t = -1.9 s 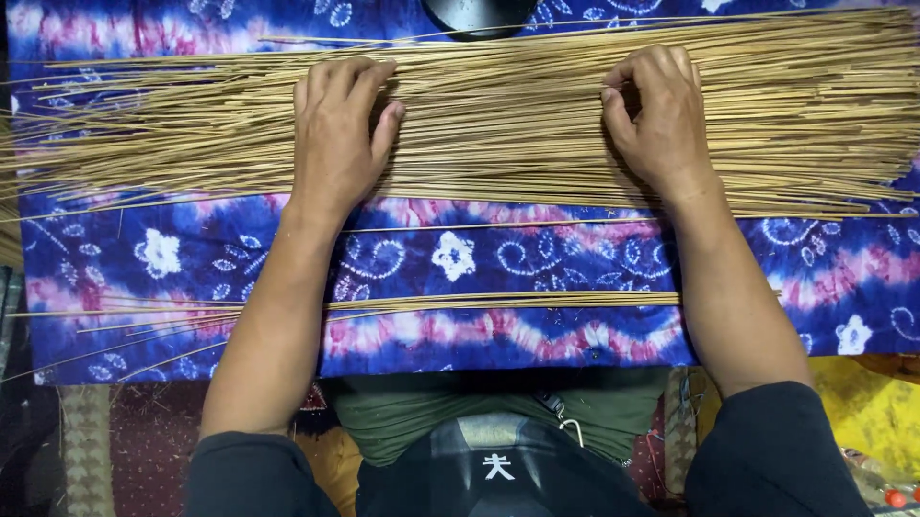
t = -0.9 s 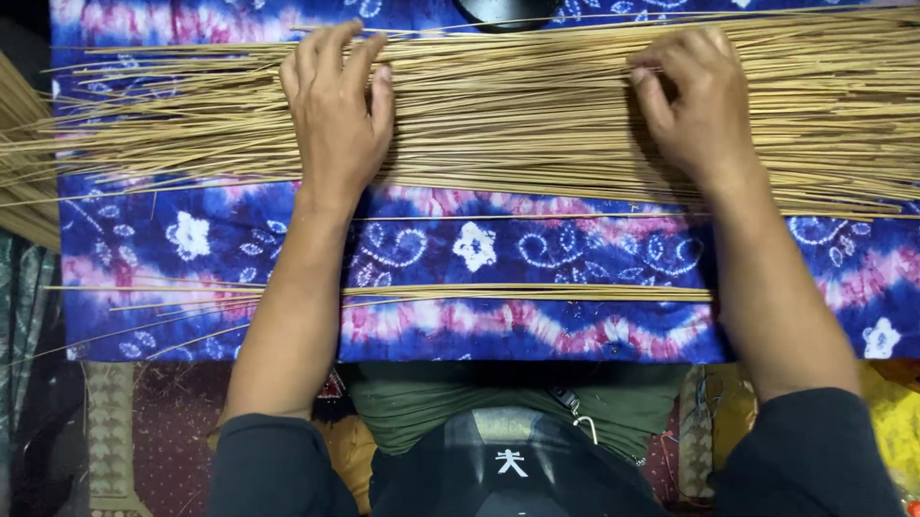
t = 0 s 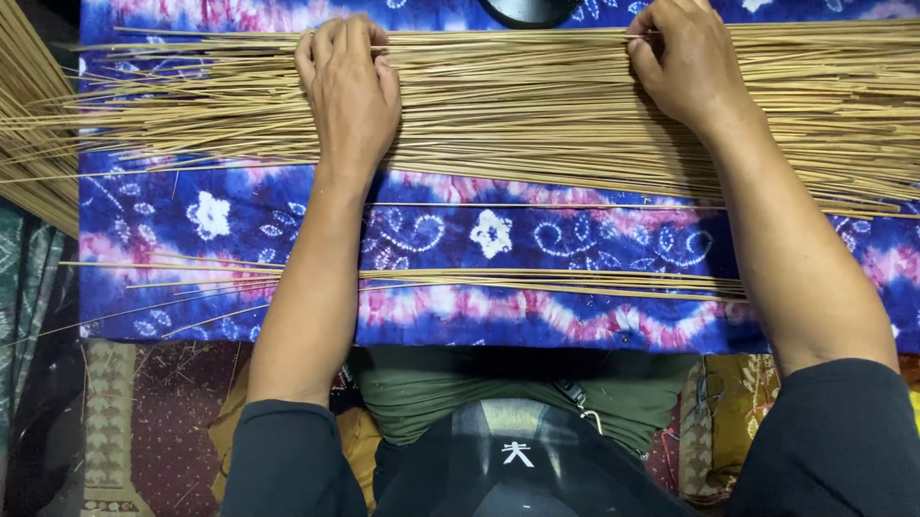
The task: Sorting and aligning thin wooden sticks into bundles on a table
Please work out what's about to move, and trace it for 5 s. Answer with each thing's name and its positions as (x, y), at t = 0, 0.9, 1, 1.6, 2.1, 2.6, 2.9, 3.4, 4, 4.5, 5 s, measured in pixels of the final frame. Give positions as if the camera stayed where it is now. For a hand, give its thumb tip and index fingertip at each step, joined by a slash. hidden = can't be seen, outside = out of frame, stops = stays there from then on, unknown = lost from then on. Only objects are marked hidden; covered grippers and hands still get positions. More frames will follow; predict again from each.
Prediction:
thin wooden stick: (632, 32) outside outside (644, 249) (719, 296) (707, 321) (694, 328) (693, 331) (696, 331) (682, 331) (664, 329)
left hand: (378, 63)/(380, 46) (320, 41)/(329, 4) (297, 51)/(323, 14) (306, 278)/(316, 265) (399, 309)/(417, 298) (399, 302)/(403, 295) (402, 312)/(405, 305) (402, 321)/(414, 312) (406, 316)/(411, 309) (397, 319)/(404, 310) (387, 320)/(393, 310)
right hand: (637, 39)/(641, 39) outside/(857, 24) outside/(918, 43) (690, 255)/(683, 246) (500, 300)/(481, 293) (446, 298)/(433, 300) (443, 309)/(434, 310) (457, 308)/(443, 308) (448, 308)/(434, 310) (440, 308)/(426, 315) (433, 308)/(415, 315)

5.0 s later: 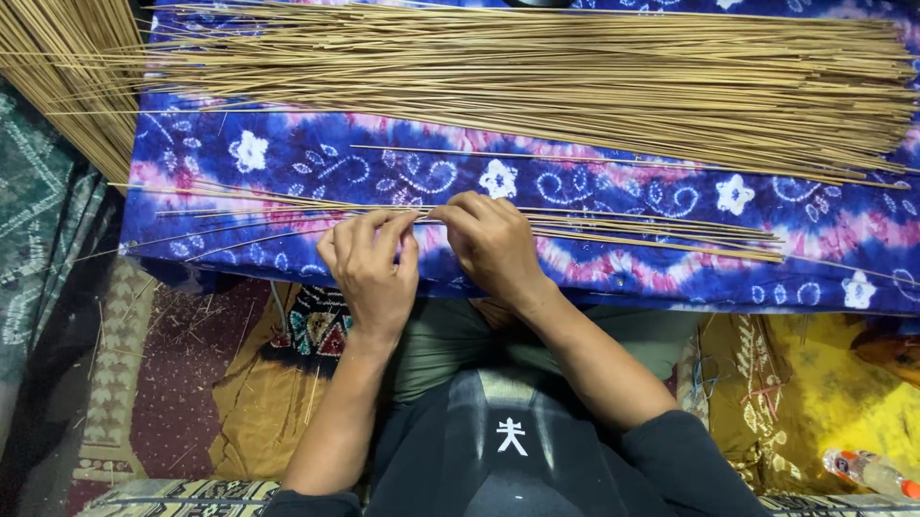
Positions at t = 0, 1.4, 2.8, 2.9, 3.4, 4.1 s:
thin wooden stick: (654, 233) (631, 223) (613, 217) (609, 217) (599, 216) (584, 218)
left hand: (408, 231)/(415, 217) (402, 217)/(404, 213) (420, 206)/(416, 209) (425, 206)/(420, 203) (422, 207)/(425, 199) (438, 206)/(436, 204)
right hand: (451, 218)/(435, 220) (451, 206)/(433, 206) (454, 204)/(440, 203) stops

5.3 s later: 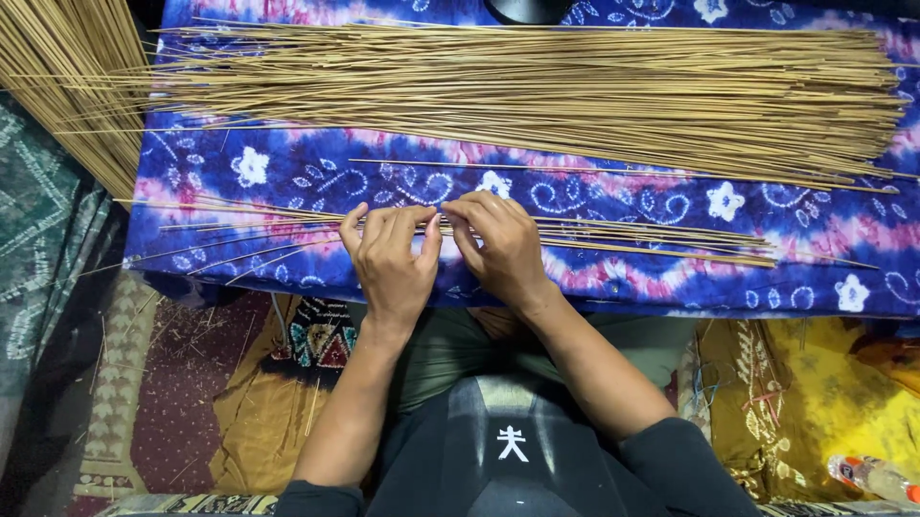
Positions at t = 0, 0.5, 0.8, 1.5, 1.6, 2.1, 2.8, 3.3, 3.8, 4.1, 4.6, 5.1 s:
thin wooden stick: (553, 221) (545, 222) (533, 219) (509, 217) (507, 217) (494, 218) (480, 218) (469, 219) (449, 217) (445, 217) (438, 219) (428, 221)
left hand: (432, 218)/(432, 216) (436, 218)/(432, 225) (441, 219)/(440, 214) (445, 219)/(444, 217) (443, 220)/(441, 221) (447, 220)/(443, 225) (449, 223)/(443, 229) (461, 219)/(454, 222) (468, 220)/(469, 221) (464, 222)/(465, 216) (459, 224)/(458, 224) (474, 224)/(472, 228)
right hand: (452, 213)/(445, 210) (454, 216)/(444, 213) (460, 215)/(451, 213) (466, 216)/(455, 214) (464, 215)/(453, 215) (464, 218)/(452, 215) (466, 222)/(456, 221) (481, 222)/(470, 218) (487, 223)/(475, 220) (490, 221)/(481, 217) stops

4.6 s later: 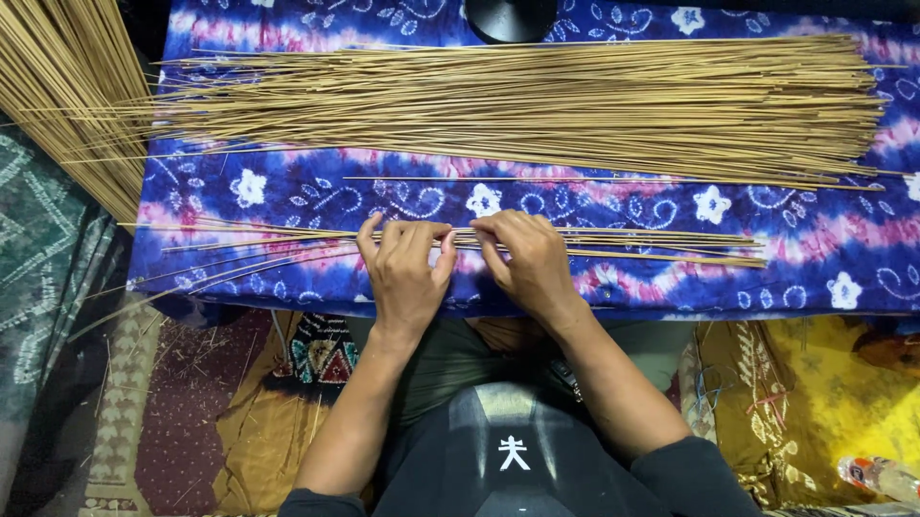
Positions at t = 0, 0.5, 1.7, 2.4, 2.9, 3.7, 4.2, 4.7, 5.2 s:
thin wooden stick: (428, 231) (419, 233) (401, 239) (399, 238) (395, 237) (385, 239) stops
left hand: (449, 235)/(448, 235) (464, 235)/(461, 238) (476, 240)/(474, 241) (469, 241)/(472, 236) (475, 247)/(485, 233) (476, 249)/(489, 230) (481, 249)/(495, 230) (486, 246)/(502, 232) (477, 245)/(494, 227)
right hand: (481, 233)/(472, 230) (479, 235)/(471, 234) (492, 241)/(483, 237) (508, 240)/(497, 237) (511, 238)/(498, 238) (519, 239)/(499, 237) (526, 239)/(513, 234) (533, 242)/(512, 236) (541, 233)/(523, 226)

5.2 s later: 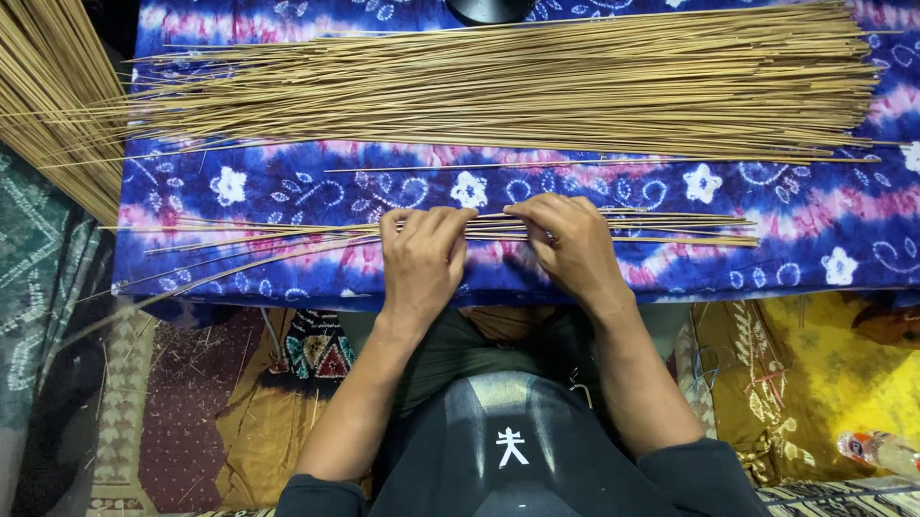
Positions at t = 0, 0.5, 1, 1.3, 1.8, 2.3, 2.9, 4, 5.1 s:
thin wooden stick: (367, 234) (365, 238) (361, 240) (361, 251) (356, 252) (329, 238) (332, 234) (415, 213) (436, 205)
left hand: (461, 235)/(477, 217) (466, 237)/(485, 216) (469, 240)/(492, 219) (473, 240)/(497, 221) (472, 241)/(494, 219) (498, 243)/(509, 233) (484, 232)/(495, 224) (481, 207)/(489, 205) (460, 208)/(485, 193)
right hand: (525, 222)/(507, 215) (528, 223)/(506, 218) (530, 220)/(512, 216) (523, 227)/(505, 223) (526, 223)/(512, 219) (534, 228)/(526, 228) (552, 224)/(536, 214) (599, 199)/(581, 191) (626, 201)/(602, 191)

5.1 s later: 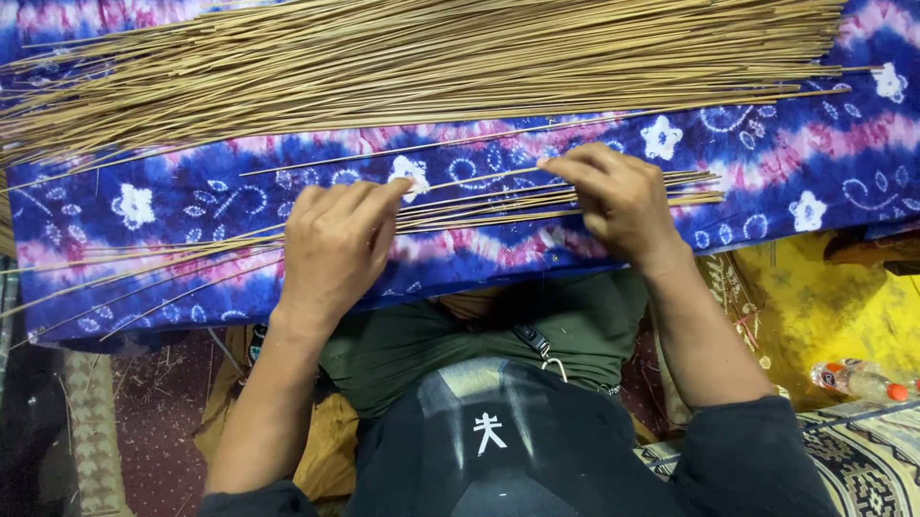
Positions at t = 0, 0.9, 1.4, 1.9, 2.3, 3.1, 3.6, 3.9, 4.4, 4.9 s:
thin wooden stick: (359, 208) (373, 214) (364, 230) (378, 224) (392, 224) (401, 194) (433, 189) (446, 175) (488, 166) (534, 172)
left hand: (387, 209)/(411, 189) (365, 224)/(392, 211) (372, 237)/(390, 230) (371, 244)/(398, 228) (380, 240)/(411, 219) (357, 217)/(383, 191) (356, 216)/(382, 189) (340, 209)/(365, 184) (341, 201)/(362, 176) (371, 220)/(397, 195)
right hand: (575, 175)/(547, 166) (569, 195)/(548, 189) (557, 207)/(548, 203) (561, 211)/(542, 204) (542, 215)/(519, 205) (521, 193)/(497, 183) (534, 185)/(506, 176) (538, 178)/(512, 167) (533, 169)/(511, 162) (503, 182)/(478, 179)

